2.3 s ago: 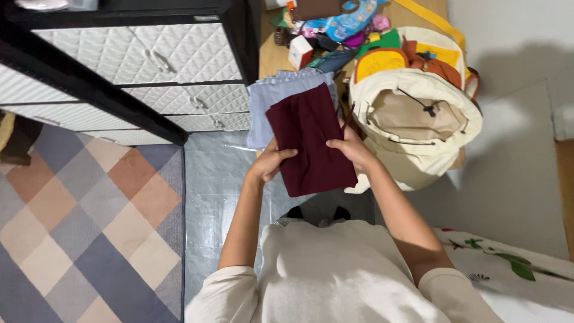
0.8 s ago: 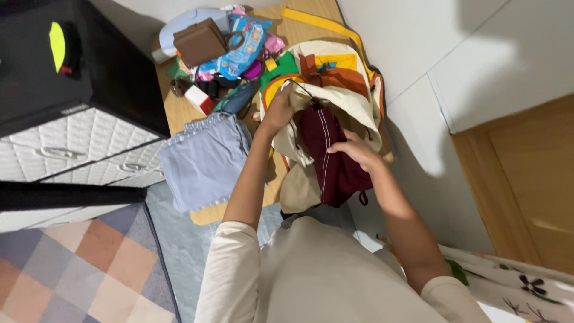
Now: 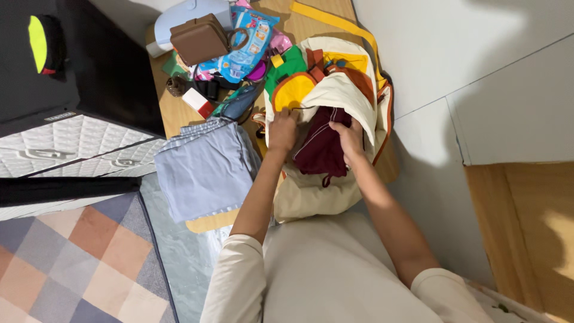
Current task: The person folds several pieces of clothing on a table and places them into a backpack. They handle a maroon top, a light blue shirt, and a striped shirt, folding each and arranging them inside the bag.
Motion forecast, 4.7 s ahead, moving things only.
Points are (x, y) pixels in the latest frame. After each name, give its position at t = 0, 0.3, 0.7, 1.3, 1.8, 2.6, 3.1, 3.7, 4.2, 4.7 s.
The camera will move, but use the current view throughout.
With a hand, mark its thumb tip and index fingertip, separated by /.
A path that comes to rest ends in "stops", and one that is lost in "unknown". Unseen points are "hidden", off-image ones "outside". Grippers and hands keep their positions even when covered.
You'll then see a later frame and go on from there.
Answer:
maroon top: (323, 144) (326, 152) (318, 139) (323, 153) (312, 156) (315, 145) (312, 152) (319, 152) stops
cream backpack with colorful pockets: (327, 117) (330, 117) (324, 114) (325, 118) (322, 126) (324, 128) (327, 133) (321, 122) (323, 126) (324, 130)
left hand: (295, 123)/(297, 111) (291, 116)/(293, 104) (288, 120)/(291, 117) (283, 138)/(298, 114) (273, 151)/(288, 120) (281, 156)/(297, 124) (278, 158)/(296, 125) (279, 117)/(284, 115) (279, 126)/(282, 125) (273, 151)/(283, 129)
right hand: (331, 124)/(346, 107) (320, 132)/(332, 107) (329, 116)/(342, 103) (295, 134)/(295, 113) (324, 132)/(334, 122) (330, 135)/(327, 133) (325, 153)/(330, 164) (358, 114)/(358, 105) (357, 105)/(364, 105) (371, 141)/(362, 129)

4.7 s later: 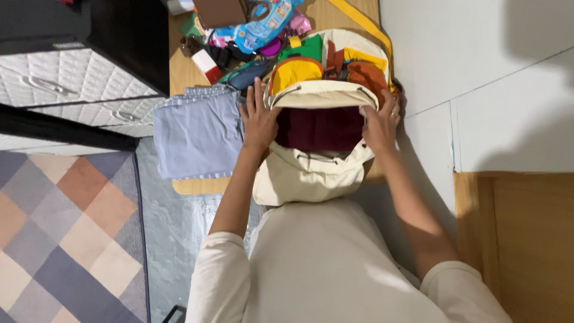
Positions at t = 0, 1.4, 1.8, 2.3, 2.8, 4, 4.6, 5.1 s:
maroon top: (319, 129) (312, 131) (334, 126) stops
light blue shirt: (199, 137) (199, 137) (199, 137) (199, 132) (197, 136) (273, 150) (308, 144) (298, 146)
left hand: (271, 118)/(285, 97) (271, 141)/(268, 117) (203, 162)/(194, 150) (164, 170)/(162, 169) (155, 168)/(160, 168) (237, 153)/(240, 145) (288, 136)/(301, 135) (277, 107)/(272, 95)
right hand: (368, 126)/(362, 112) (300, 150)/(295, 128) (250, 149)/(245, 141) (225, 146)/(232, 143) (214, 130)/(225, 127) (296, 146)/(300, 130) (303, 156)/(322, 123) (309, 164)/(307, 130)

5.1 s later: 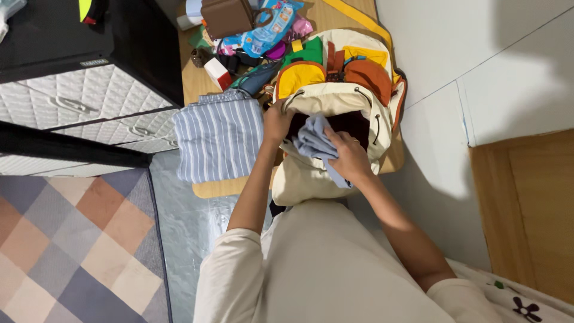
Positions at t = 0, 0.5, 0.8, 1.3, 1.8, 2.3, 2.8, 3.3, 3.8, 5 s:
light blue shirt: (317, 144) (325, 126) (324, 123) (329, 124) (340, 128) (335, 129) (344, 133) (348, 134) (326, 125) (329, 121)
left hand: (294, 107)/(289, 97) (293, 106)/(296, 107) (291, 109)/(285, 107) (290, 119)/(297, 97) (286, 128)/(299, 108) (282, 122)/(294, 97) (285, 121)/(297, 97) (290, 118)/(306, 96) (299, 102)/(308, 90) (295, 103)/(302, 84)
right hand: (330, 159)/(326, 126) (327, 127)/(342, 96) (325, 121)/(346, 96) (353, 125)/(363, 99) (305, 144)/(310, 117) (312, 160)/(305, 122) (311, 153)/(304, 122) (310, 137)/(307, 111) (338, 125)/(355, 101) (319, 123)/(320, 103)

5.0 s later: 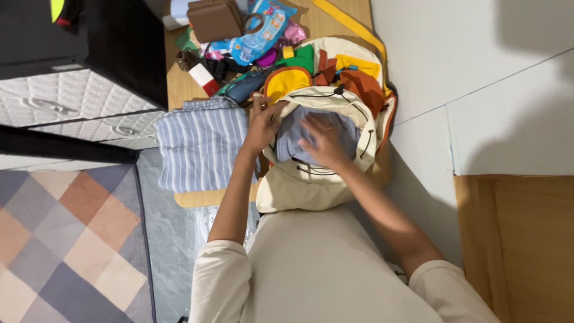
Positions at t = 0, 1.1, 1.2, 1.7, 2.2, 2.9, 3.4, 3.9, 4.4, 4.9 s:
light blue shirt: (314, 138) (292, 156) stops
blue and white striped shirt: (204, 146) (201, 146) (203, 151) (202, 139) (209, 148) (216, 155) (238, 156) (317, 153) (329, 134) (324, 131)
left hand: (277, 120)/(284, 102) (186, 194)/(182, 176) (188, 201)/(185, 181) (178, 181)/(172, 167) (173, 193)/(173, 175) (162, 193)/(178, 196) (172, 194)/(197, 178) (297, 181)/(293, 157) (316, 132)/(324, 138) (285, 107)/(290, 90)
right hand: (300, 143)/(303, 122) (222, 201)/(206, 177) (219, 198)/(200, 176) (204, 178)/(203, 156) (240, 148)/(235, 151) (222, 157)/(217, 158) (260, 169)/(240, 162) (341, 180)/(341, 156) (313, 158)/(344, 130) (326, 152)/(342, 129)

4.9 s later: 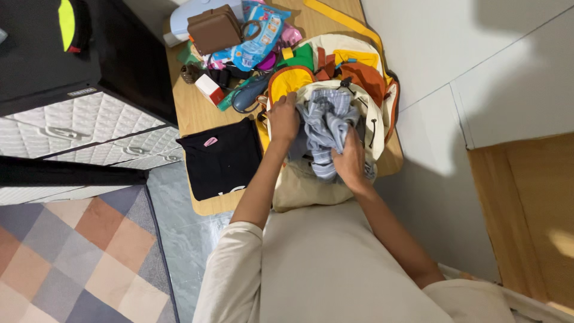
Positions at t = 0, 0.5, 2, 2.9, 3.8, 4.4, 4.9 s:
blue and white striped shirt: (330, 128) (323, 135) (343, 137) (342, 138) (333, 148) (333, 143) (335, 138)
left hand: (291, 109)/(294, 92) (294, 98)/(297, 99) (312, 118)/(309, 111) (306, 127)/(298, 116) (285, 135)/(283, 130) (303, 127)/(294, 125) (292, 137)/(290, 132)
right hand: (335, 148)/(349, 123) (333, 160)/(332, 135) (310, 148)/(321, 124) (315, 159)/(315, 137) (361, 134)/(360, 124) (337, 163)/(347, 139) (350, 134)/(344, 137)

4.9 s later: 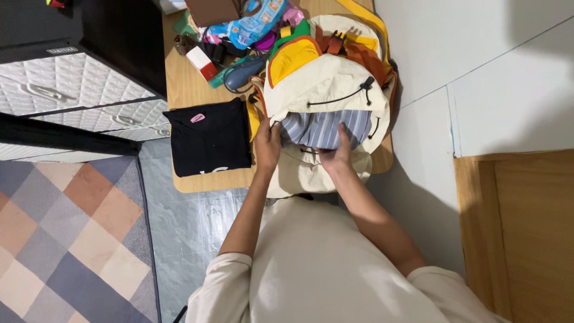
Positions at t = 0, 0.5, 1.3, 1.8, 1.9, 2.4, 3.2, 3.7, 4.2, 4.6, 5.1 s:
maroon top: hidden hidden (330, 175) (268, 214) (243, 223) (206, 195) (242, 181) stops
blue and white striped shirt: (326, 128) (328, 119) (345, 125) (310, 120) (292, 122) (210, 130) (203, 132) stops
cream backpack with colorful pockets: (328, 99) (327, 95) (332, 89) (305, 67) (305, 67) (305, 67) (314, 119) (345, 121) (335, 132) (335, 129) (342, 129)
left hand: (278, 123)/(277, 117) (282, 117)/(279, 120) (281, 114)/(280, 114) (221, 136)/(265, 135) (188, 140)/(238, 134) (166, 149)/(154, 136) (266, 135)/(264, 127) (290, 101)/(295, 77) (291, 101)/(309, 74) (277, 86)/(282, 85) (303, 110)/(313, 95)
right hand: (340, 125)/(335, 128) (344, 115)/(334, 113) (391, 128)/(379, 127) (347, 140)/(333, 131) (323, 143)/(310, 132) (225, 145)/(239, 131) (338, 129)/(346, 93) (367, 100)/(387, 60) (340, 98)/(338, 82) (365, 76)/(353, 74) (370, 75)/(356, 79)

